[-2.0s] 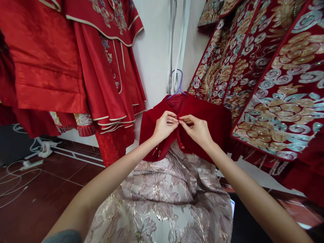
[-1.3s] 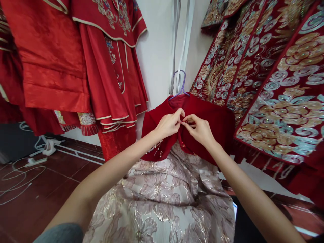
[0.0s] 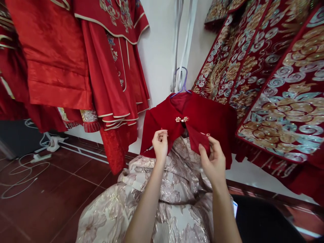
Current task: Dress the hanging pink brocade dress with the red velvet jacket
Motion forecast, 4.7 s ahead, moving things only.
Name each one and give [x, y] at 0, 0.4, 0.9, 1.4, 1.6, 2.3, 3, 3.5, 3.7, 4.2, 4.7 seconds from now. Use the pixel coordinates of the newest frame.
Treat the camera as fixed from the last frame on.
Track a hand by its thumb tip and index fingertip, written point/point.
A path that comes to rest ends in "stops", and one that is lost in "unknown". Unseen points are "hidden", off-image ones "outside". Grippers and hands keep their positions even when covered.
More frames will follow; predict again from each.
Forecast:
red velvet jacket: [192, 122] [191, 129] [191, 130] [190, 129] [190, 129] [190, 129] [191, 127] [191, 123] [192, 124] [193, 130] [192, 137]
left hand: [167, 133]/[166, 132] [168, 141]/[160, 133] [165, 138]/[162, 133] [165, 136]/[163, 132] [165, 135]/[163, 132] [162, 135]/[162, 133] [165, 153]/[163, 152] [150, 135]/[151, 141] [157, 130]/[166, 142] [193, 154]/[193, 147] [217, 206]/[211, 206]
right hand: [201, 146]/[204, 135] [171, 146]/[163, 138] [169, 137]/[166, 131] [168, 136]/[167, 136] [168, 134]/[167, 134] [166, 134]/[165, 133] [193, 169]/[191, 168] [211, 153]/[213, 154] [223, 146]/[224, 147] [215, 161]/[220, 168] [204, 160]/[203, 153]

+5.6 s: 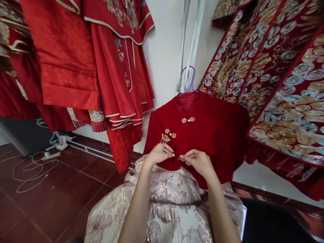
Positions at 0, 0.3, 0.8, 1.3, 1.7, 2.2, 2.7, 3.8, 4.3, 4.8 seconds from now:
left hand: [172, 156]/[173, 153] [177, 155]/[179, 151] [180, 153]/[179, 150] [178, 152]/[178, 151] [158, 135]/[158, 131] [179, 157]/[179, 153] [180, 157]/[179, 155] [183, 154]/[177, 153] [184, 153]/[180, 154] [171, 133]/[173, 133]
right hand: [180, 156]/[185, 158] [185, 153]/[188, 152] [182, 151]/[184, 150] [180, 150]/[182, 150] [206, 143]/[206, 140] [189, 154]/[189, 152] [183, 156]/[183, 153] [181, 154]/[182, 152] [181, 158]/[183, 153] [185, 157]/[188, 154]

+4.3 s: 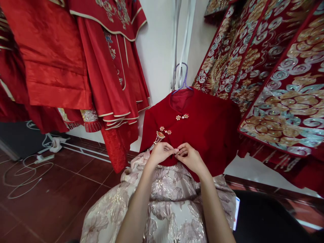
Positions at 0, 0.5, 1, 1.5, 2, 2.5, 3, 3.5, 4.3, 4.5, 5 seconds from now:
red velvet jacket: [191, 130] [192, 129] [192, 128] [194, 127] [197, 129] [196, 129] [199, 125] [192, 104] [148, 141] stops
pink brocade dress: [167, 201] [167, 201] [167, 201] [167, 201] [167, 201] [167, 201] [167, 201] [167, 201] [174, 181] stops
purple clothes hanger: [184, 86] [184, 86] [184, 86] [184, 86] [184, 86] [184, 86] [184, 86] [184, 86] [184, 91] [184, 92] [180, 90]
left hand: [179, 150]/[175, 151] [167, 131]/[168, 130] [166, 131]/[167, 131] [178, 122]/[179, 122] [185, 118]/[183, 117] [187, 118]/[183, 117] [181, 112]/[175, 111] [171, 108]/[162, 105] [159, 106]/[156, 108] [154, 105]/[151, 107] [142, 114]/[146, 113]
right hand: [177, 155]/[179, 150] [180, 154]/[183, 151] [180, 155]/[183, 151] [188, 156]/[195, 155] [209, 154]/[214, 152] [213, 144]/[213, 144] [176, 113]/[184, 106] [217, 112]/[223, 104] [212, 106]/[230, 103] [223, 104]/[227, 108] [239, 113]/[233, 113]

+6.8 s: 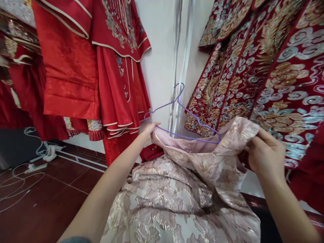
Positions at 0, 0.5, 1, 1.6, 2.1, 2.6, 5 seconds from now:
pink brocade dress: [180, 192] [180, 191] [178, 187] [177, 183] [178, 182] [178, 182] [176, 176]
purple clothes hanger: [178, 107] [178, 107] [178, 107] [185, 106] stops
left hand: [159, 124]/[161, 124] [168, 130]/[168, 136] [158, 129]/[161, 129] [154, 117]/[155, 117] [151, 115]/[152, 111] [160, 112]/[164, 111] [165, 134]/[165, 133]
right hand: [244, 136]/[244, 124] [216, 121]/[215, 118] [215, 118]/[217, 118] [217, 116]/[220, 116] [215, 117]/[219, 118] [214, 119]/[216, 122] unknown

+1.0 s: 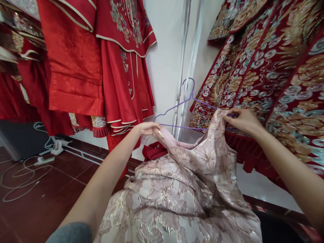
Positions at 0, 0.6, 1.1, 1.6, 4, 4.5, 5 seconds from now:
red velvet jacket: [154, 151] [154, 151] [154, 151] [154, 151] [159, 148] [158, 146] [157, 143]
pink brocade dress: [182, 189] [182, 183] [186, 182] [186, 183] [182, 179] stops
left hand: [162, 127]/[165, 128] [158, 115]/[159, 114] [155, 112]/[156, 109] [164, 109]/[168, 109] [169, 132]/[169, 132] unknown

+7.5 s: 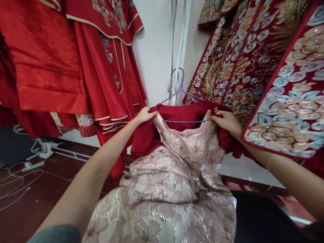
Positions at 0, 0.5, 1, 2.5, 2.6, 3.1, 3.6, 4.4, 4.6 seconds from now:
red velvet jacket: [185, 115] [194, 120] [194, 122] [190, 124] [190, 125] [190, 126] [190, 126] [191, 124] [191, 122]
left hand: [158, 113]/[156, 114] [156, 114]/[153, 114] [178, 115]/[176, 113] [180, 122]/[180, 120] [182, 122]/[180, 120] [182, 122]/[181, 121] [182, 122]/[183, 122] [184, 126]/[181, 123] [178, 119]/[183, 124]
right hand: [210, 117]/[211, 119] [170, 129]/[178, 134] [189, 129]/[193, 131] [186, 118]/[182, 117] [186, 118]/[182, 116] [184, 120]/[183, 118] [182, 121]/[185, 112] [176, 144]/[183, 130] [189, 139]/[197, 130]

